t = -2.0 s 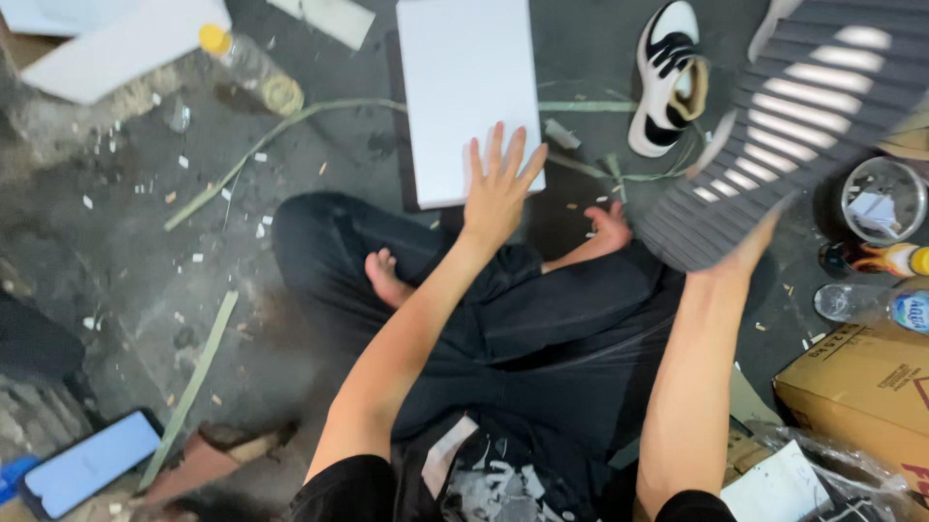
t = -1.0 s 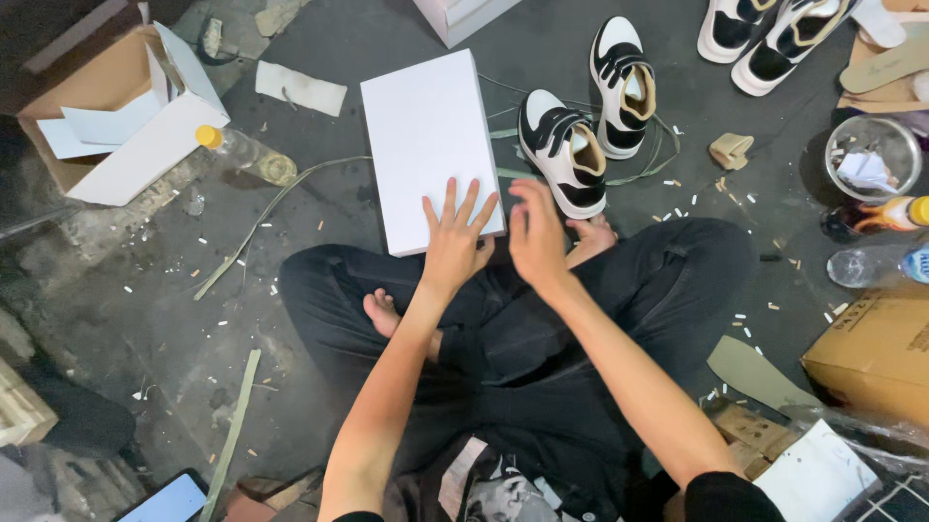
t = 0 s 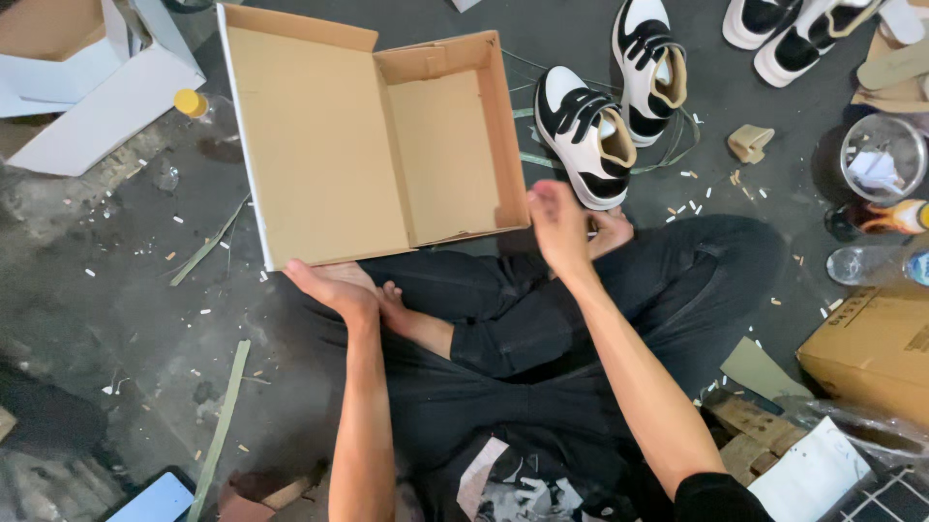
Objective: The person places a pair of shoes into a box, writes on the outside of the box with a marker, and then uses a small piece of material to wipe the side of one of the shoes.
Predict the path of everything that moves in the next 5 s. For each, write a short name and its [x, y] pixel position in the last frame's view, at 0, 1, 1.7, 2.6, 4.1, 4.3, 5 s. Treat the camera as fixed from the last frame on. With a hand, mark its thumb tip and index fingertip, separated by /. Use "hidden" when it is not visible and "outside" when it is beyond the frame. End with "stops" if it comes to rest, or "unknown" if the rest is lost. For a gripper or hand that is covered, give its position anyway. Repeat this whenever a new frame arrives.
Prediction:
white cardboard shoebox: [385, 142] [376, 154] [395, 143] [394, 151] [373, 139] [364, 139] [362, 146]
black and white sneaker: [584, 136] [576, 59] [448, 156] [446, 170] stops
black and white sneaker: [647, 67] [647, 67] [647, 67] [649, 65] [495, 154] [479, 153] [501, 144]
left hand: [285, 262]/[270, 237] [308, 258]/[305, 233] [324, 262]/[313, 244] [303, 270]/[302, 228] [332, 266]/[323, 248] [323, 264]/[316, 241] [315, 256]/[299, 232]
right hand: [529, 194]/[536, 185] [654, 85]/[659, 90] [480, 172]/[481, 177] [652, 102]/[660, 100] [460, 101]/[455, 99] [451, 100]/[418, 79] [438, 121]/[440, 114]

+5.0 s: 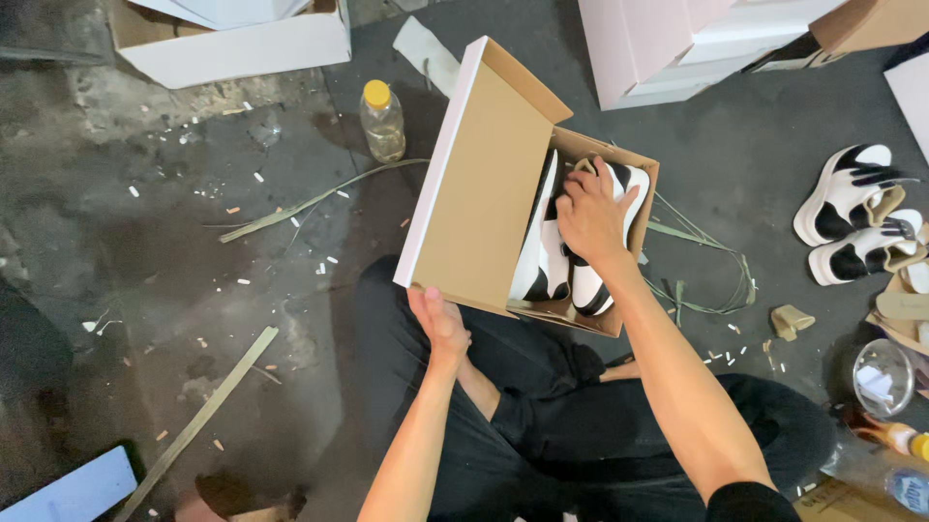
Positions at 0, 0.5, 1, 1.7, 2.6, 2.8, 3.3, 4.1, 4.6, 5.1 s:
white cardboard shoebox: [523, 203] [525, 202] [581, 222] [596, 229] [589, 230] [593, 232] [603, 241] [699, 329] [714, 284] [732, 277]
left hand: [432, 285]/[419, 253] [431, 284]/[412, 252] [533, 327]/[503, 267] [565, 346]/[592, 322] [564, 341]/[592, 318] [544, 330]/[557, 281] [545, 329]/[551, 282] [615, 398]/[699, 342] [655, 325]/[735, 236] [675, 322]/[751, 229]
right hand: [567, 198]/[565, 190] [559, 200]/[565, 173] [583, 263]/[596, 233] [647, 267]/[642, 254] [624, 263]/[619, 263] [637, 272]/[612, 279] [640, 299]/[616, 303] [767, 356]/[726, 327] outside outside

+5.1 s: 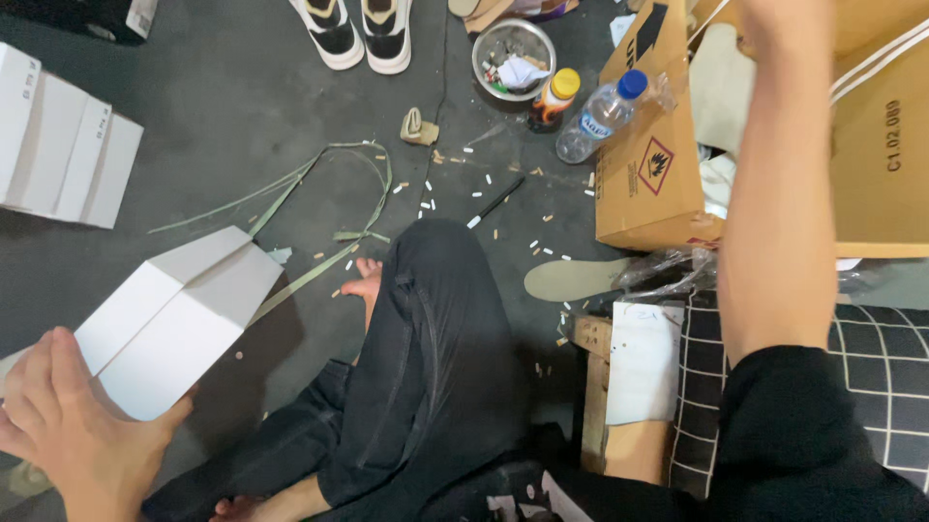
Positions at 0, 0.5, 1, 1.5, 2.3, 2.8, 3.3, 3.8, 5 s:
white cardboard shoebox: [167, 322] [173, 339] [138, 350] [101, 345] [76, 334] [78, 331] [80, 331] [85, 329] [91, 327]
black marker with white cap: [496, 203] [497, 191] [235, 172] [137, 305] [157, 290] [160, 287] [154, 284] [154, 288] [162, 282]
left hand: [189, 399]/[56, 336] [209, 403]/[89, 342] [185, 389]/[58, 347] [175, 378]/[64, 328] [114, 360]/[85, 332] [115, 360]/[89, 329] [117, 359]/[89, 328] [126, 358]/[94, 329] [123, 365]/[105, 329]
right hand: outside [508, 195]/[498, 188] [218, 202]/[227, 174] [105, 284]/[133, 302] [144, 280]/[178, 303] [148, 283]/[178, 302] [144, 269]/[177, 300] [149, 266]/[170, 304] [162, 261]/[172, 297]

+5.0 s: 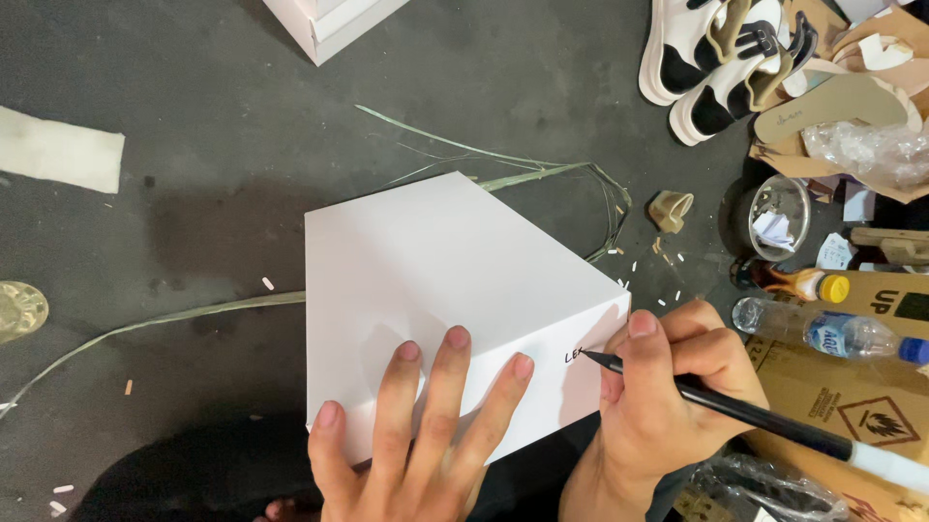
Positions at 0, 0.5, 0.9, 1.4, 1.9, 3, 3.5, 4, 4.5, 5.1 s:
black marker with white cap: [755, 415] [776, 423] [778, 412] [770, 411] [773, 409] [781, 400] stops
left hand: [485, 401]/[515, 351] [486, 414]/[516, 353] [483, 409]/[513, 349] [487, 405]/[513, 348] [485, 412]/[515, 349] [489, 402]/[514, 348] [491, 399]/[513, 347] [490, 392]/[513, 345] [496, 384]/[513, 346] [498, 384]/[514, 347]
right hand: [645, 317]/[659, 388] [700, 319]/[697, 359] [653, 312]/[665, 374] [657, 310]/[662, 367] [666, 310]/[672, 374] [686, 295]/[688, 362] [695, 297]/[693, 361] [697, 291]/[697, 359] [694, 292]/[689, 355] [695, 295]/[689, 355]

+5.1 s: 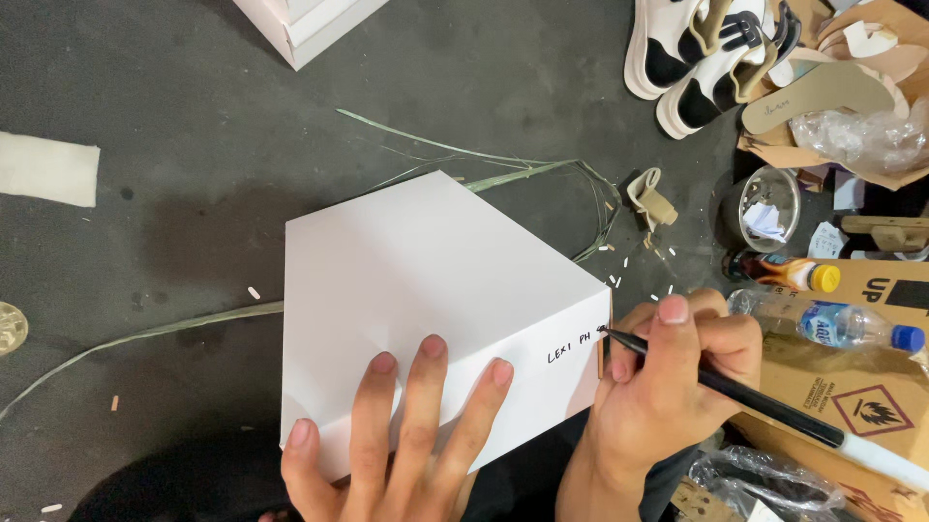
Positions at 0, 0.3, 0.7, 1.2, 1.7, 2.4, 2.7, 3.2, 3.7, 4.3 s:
white cardboard shoebox: [436, 316] [436, 317] [434, 318] [433, 318] [432, 316] [442, 339] [487, 437] hidden hidden hidden
black marker with white cap: [765, 406] [766, 408] [759, 394] [767, 400] [768, 394] [835, 406] [681, 337] [667, 310] [696, 328] [694, 328]
left hand: [480, 395]/[493, 358] [473, 408]/[494, 354] [467, 413]/[495, 358] [465, 418]/[495, 360] [478, 404]/[494, 357] [436, 428]/[488, 352] [458, 499]/[536, 471] unknown
right hand: [677, 298]/[673, 359] [676, 302]/[675, 357] [667, 299]/[664, 348] [664, 291]/[669, 355] [673, 288]/[674, 347] [811, 320]/[793, 357] [641, 285]/[638, 321] [630, 267]/[633, 306] [661, 285]/[664, 318] [650, 288]/[652, 314]

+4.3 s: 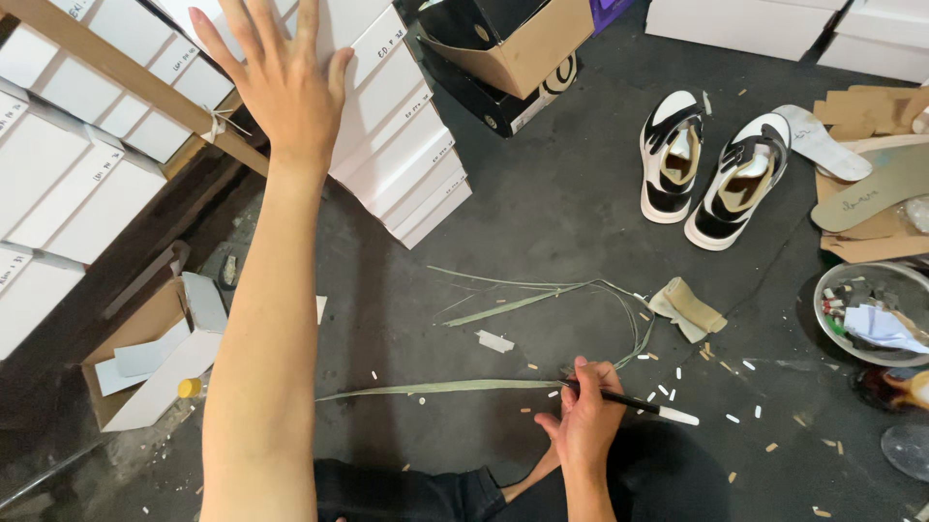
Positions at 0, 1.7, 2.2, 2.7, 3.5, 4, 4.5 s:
pair of black and white sneakers: [710, 168] [710, 168] [710, 168] [710, 168] [705, 169] [489, 294] [329, 402]

